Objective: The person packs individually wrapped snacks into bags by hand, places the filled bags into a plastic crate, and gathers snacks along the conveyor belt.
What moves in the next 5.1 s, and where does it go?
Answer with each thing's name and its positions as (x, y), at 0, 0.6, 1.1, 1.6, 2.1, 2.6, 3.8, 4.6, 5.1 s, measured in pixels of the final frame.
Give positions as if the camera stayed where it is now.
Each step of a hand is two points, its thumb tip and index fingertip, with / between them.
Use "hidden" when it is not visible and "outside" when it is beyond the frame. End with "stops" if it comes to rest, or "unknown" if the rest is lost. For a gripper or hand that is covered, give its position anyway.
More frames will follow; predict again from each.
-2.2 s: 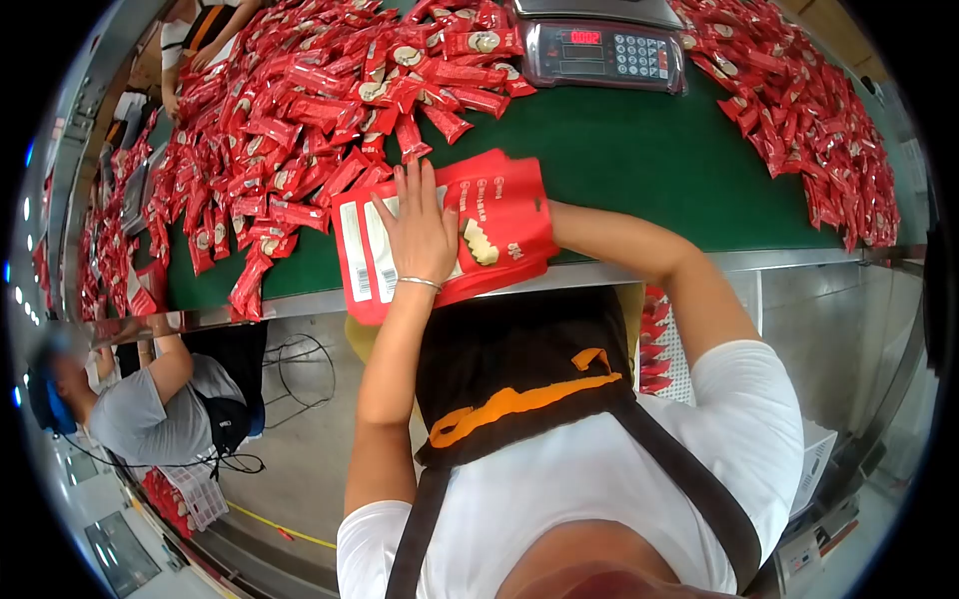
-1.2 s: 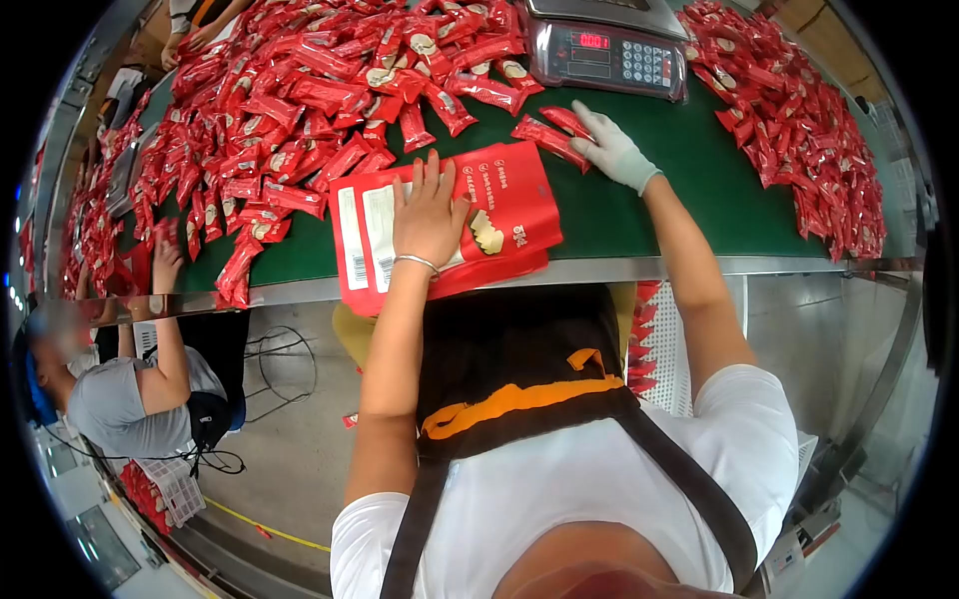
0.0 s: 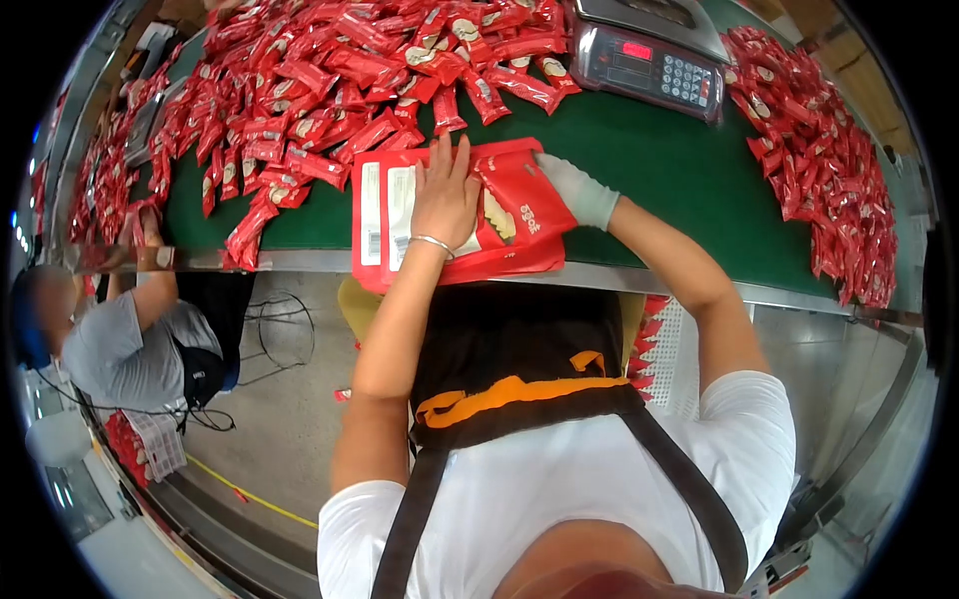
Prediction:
red snack pouch with white label: (479, 202) (491, 209) (490, 206) (486, 206) (480, 207) (463, 209) (680, 24) (684, 31) (670, 308)
left hand: (474, 177)/(461, 135) (484, 177)/(482, 136) (491, 186)/(482, 144) (491, 180)/(477, 143) (486, 178)/(476, 143) (553, 160)/(549, 158) (553, 262)/(542, 218) (554, 258)/(545, 218) unknown
right hand: (532, 186)/(521, 167) (515, 198)/(493, 182) (526, 227)/(507, 199) (552, 108)/(556, 91) (523, 208)/(512, 191) (522, 190)/(503, 183) (702, 61)/(680, 57) (673, 115)/(661, 117) unknown

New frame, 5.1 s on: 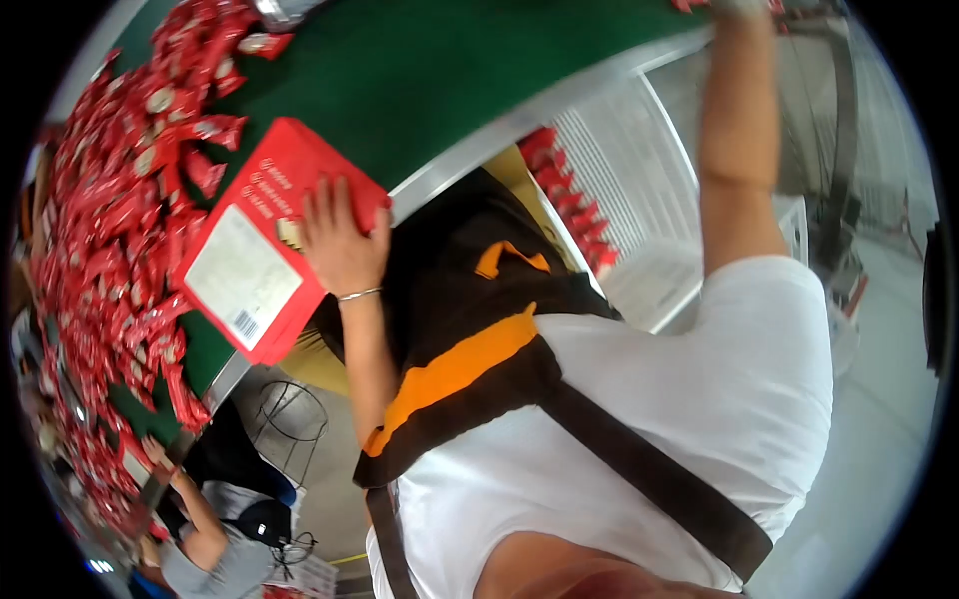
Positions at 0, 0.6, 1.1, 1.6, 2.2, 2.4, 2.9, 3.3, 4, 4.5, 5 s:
red snack pouch with white label: (550, 138) (620, 288) (603, 272) hidden hidden hidden hidden hidden hidden hidden hidden
red snack pouch with white label: (277, 240) (277, 240) (277, 240) (261, 243) (251, 252) (249, 257) (253, 255) (259, 244) (277, 225) (262, 240) (266, 235)
bunch of red wrapped snacks: hidden hidden hidden hidden (258, 112) (304, 95) (307, 95) hidden hidden hidden hidden
bunch of red wrapped snacks: hidden hidden hidden hidden hidden hidden hidden hidden hidden (180, 87) (179, 62)

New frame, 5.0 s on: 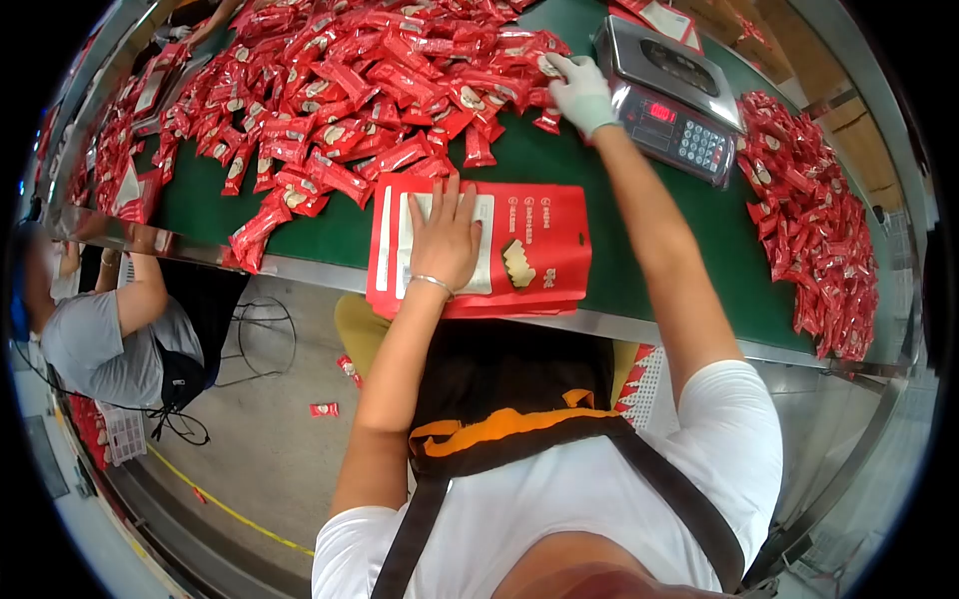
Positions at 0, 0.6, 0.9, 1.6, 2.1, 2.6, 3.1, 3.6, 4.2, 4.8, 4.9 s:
red snack pouch with white label: (489, 240) (489, 240) (490, 244) (484, 245) (487, 242) (487, 244) (486, 241) (484, 242) (479, 240) (509, 233) (511, 218)
bunch of red wrapped snacks: (554, 72) (622, 246) hidden hidden hidden hidden hidden hidden hidden hidden hidden
bunch of red wrapped snacks: hidden hidden hidden (511, 96) (630, 216) hidden hidden hidden hidden hidden hidden
red wrapped snack: hidden hidden hidden hidden (556, 106) (556, 106) (551, 102) (605, 261) hidden hidden hidden
left hand: (475, 218)/(468, 183) (475, 215)/(464, 181) (481, 216)/(470, 173) (487, 222)/(477, 186) (482, 217)/(475, 183) (485, 221)/(482, 179) (486, 222)/(475, 182) (486, 221)/(476, 183) (496, 222)/(477, 176) (571, 176)/(568, 169) (594, 177)/(596, 165)
right hand: (555, 77)/(547, 54) (637, 272)/(642, 229) (538, 253)/(526, 237) (495, 114)/(498, 77) (635, 240)/(645, 193) (518, 258)/(499, 237) (543, 99)/(558, 78) (601, 259)/(596, 238) (504, 223)/(498, 204) (573, 231)/(559, 211) (564, 205)/(559, 185)

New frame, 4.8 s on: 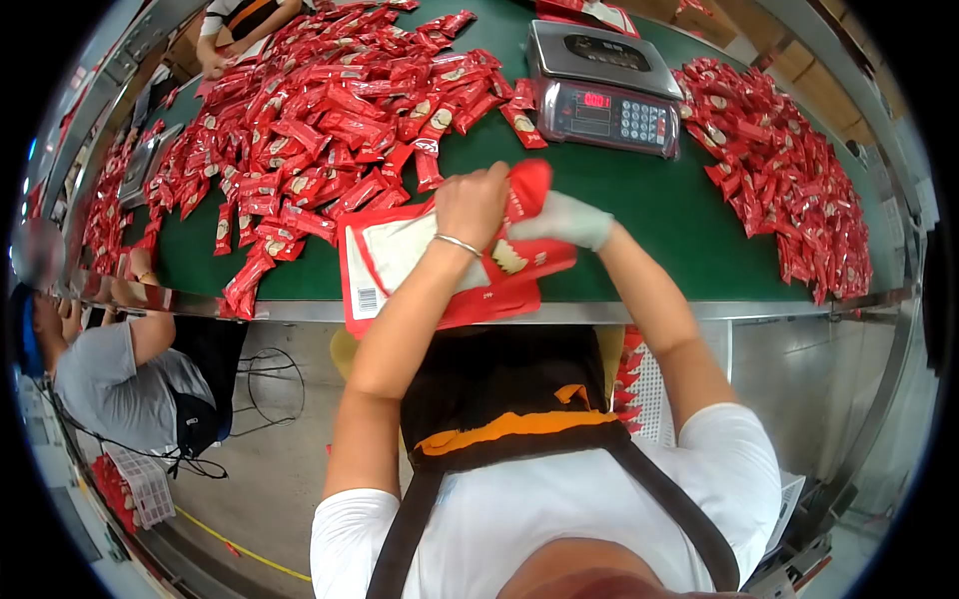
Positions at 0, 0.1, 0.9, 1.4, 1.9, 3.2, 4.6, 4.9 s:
red snack pouch with white label: (462, 243) (458, 228) (621, 64) (621, 64) (772, 187) hidden hidden hidden
handful of red wrapped snacks: hidden hidden (258, 267) (258, 267) (258, 267) hidden (240, 281) (285, 235)
left hand: (504, 178)/(500, 172) (518, 172)/(517, 161) (527, 292)/(514, 255) (527, 290)/(513, 255) (524, 290)/(513, 254) (515, 287)/(512, 251) (272, 276)/(236, 252) (284, 233)/(253, 215)
right hand: (515, 227)/(502, 212) (501, 205)/(495, 188) (617, 167)/(614, 173) (637, 134)/(620, 141) (819, 213)/(820, 200) (679, 340)/(678, 336) (373, 244)/(369, 205) (414, 242)/(421, 208)

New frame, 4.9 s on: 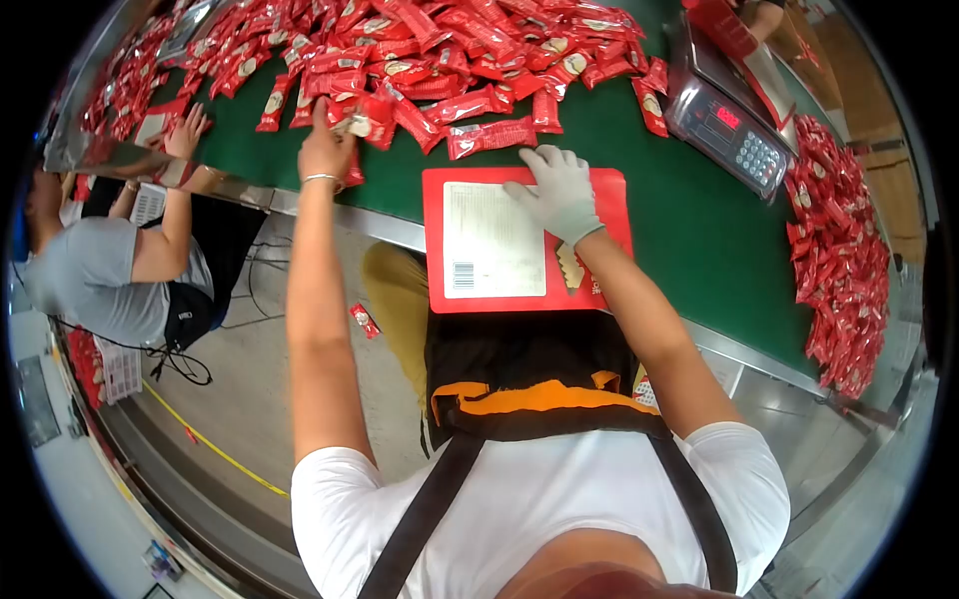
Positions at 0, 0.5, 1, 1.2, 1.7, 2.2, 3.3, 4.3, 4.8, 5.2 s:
red snack pouch with white label: (521, 240) (528, 247) (535, 249) (530, 234) (507, 219) (501, 214) (502, 200) (524, 215) (534, 214) (533, 218)
stack of empty red pouches: (523, 244) (528, 252) (534, 253) (529, 239) (506, 223) stops
handful of red wrapped snacks: (352, 127) (587, 104) (642, 152) (642, 152) (642, 152) hidden hidden hidden hidden hidden
red wrapped snack: (491, 138) (621, 168) (689, 222) (689, 222) (698, 224) (665, 154) (612, 248) hidden hidden hidden
red wrapped snack: hidden hidden (632, 163) (632, 163) (632, 163) (630, 163) (588, 242) hidden hidden hidden
red wrapped snack: hidden hidden (700, 184) (700, 184) (700, 184) (700, 184) (700, 184) (700, 184) (729, 157) (668, 152)
left hand: (352, 126)/(319, 96) (576, 109)/(551, 52) (541, 286)/(567, 237) (509, 277)/(545, 250) (526, 295)/(557, 241) (579, 231)/(568, 208) (574, 217)/(568, 217) (522, 183)/(515, 137) (523, 183)/(520, 137) (527, 185)/(520, 143)
right hand: (513, 183)/(530, 148) (517, 190)/(531, 166) (600, 255)/(601, 223) (616, 228)/(618, 203) (695, 248)/(683, 196) (655, 171)/(668, 140) (612, 257)/(604, 230) (539, 224)/(531, 203) (705, 170)/(715, 149) (662, 169)/(650, 135)

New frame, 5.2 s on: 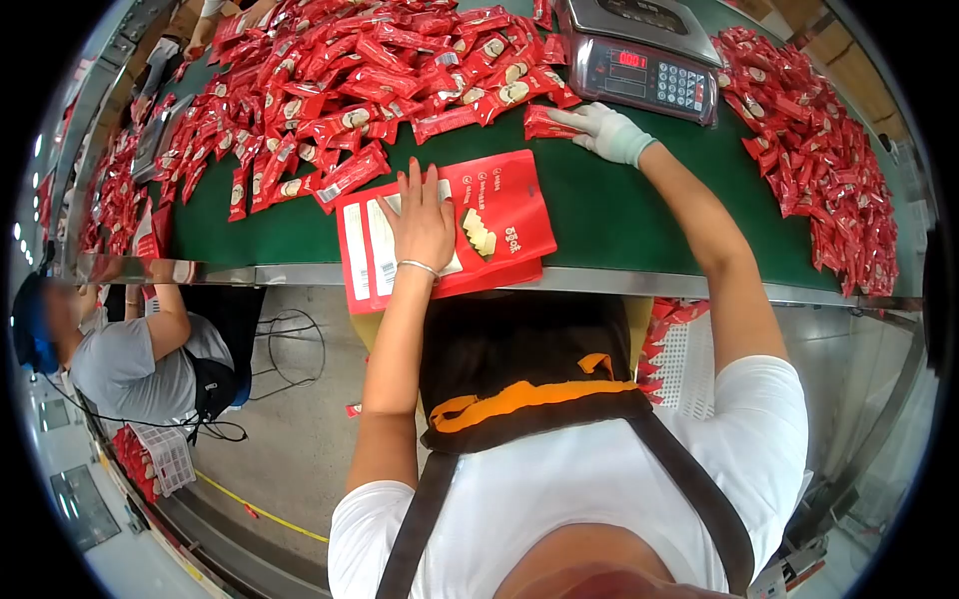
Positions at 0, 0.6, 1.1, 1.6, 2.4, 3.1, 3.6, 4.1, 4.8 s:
bunch of red wrapped snacks: (445, 123) (445, 123) (451, 120) (490, 132) hidden hidden hidden hidden hidden
right hand: (577, 136)/(550, 110) (485, 230)/(465, 215) (502, 107)/(484, 94) (520, 145)/(491, 116) (523, 209)/(512, 192) (490, 227)/(476, 211) (489, 235)/(476, 218) (843, 196)/(844, 185) (616, 179)/(614, 164)

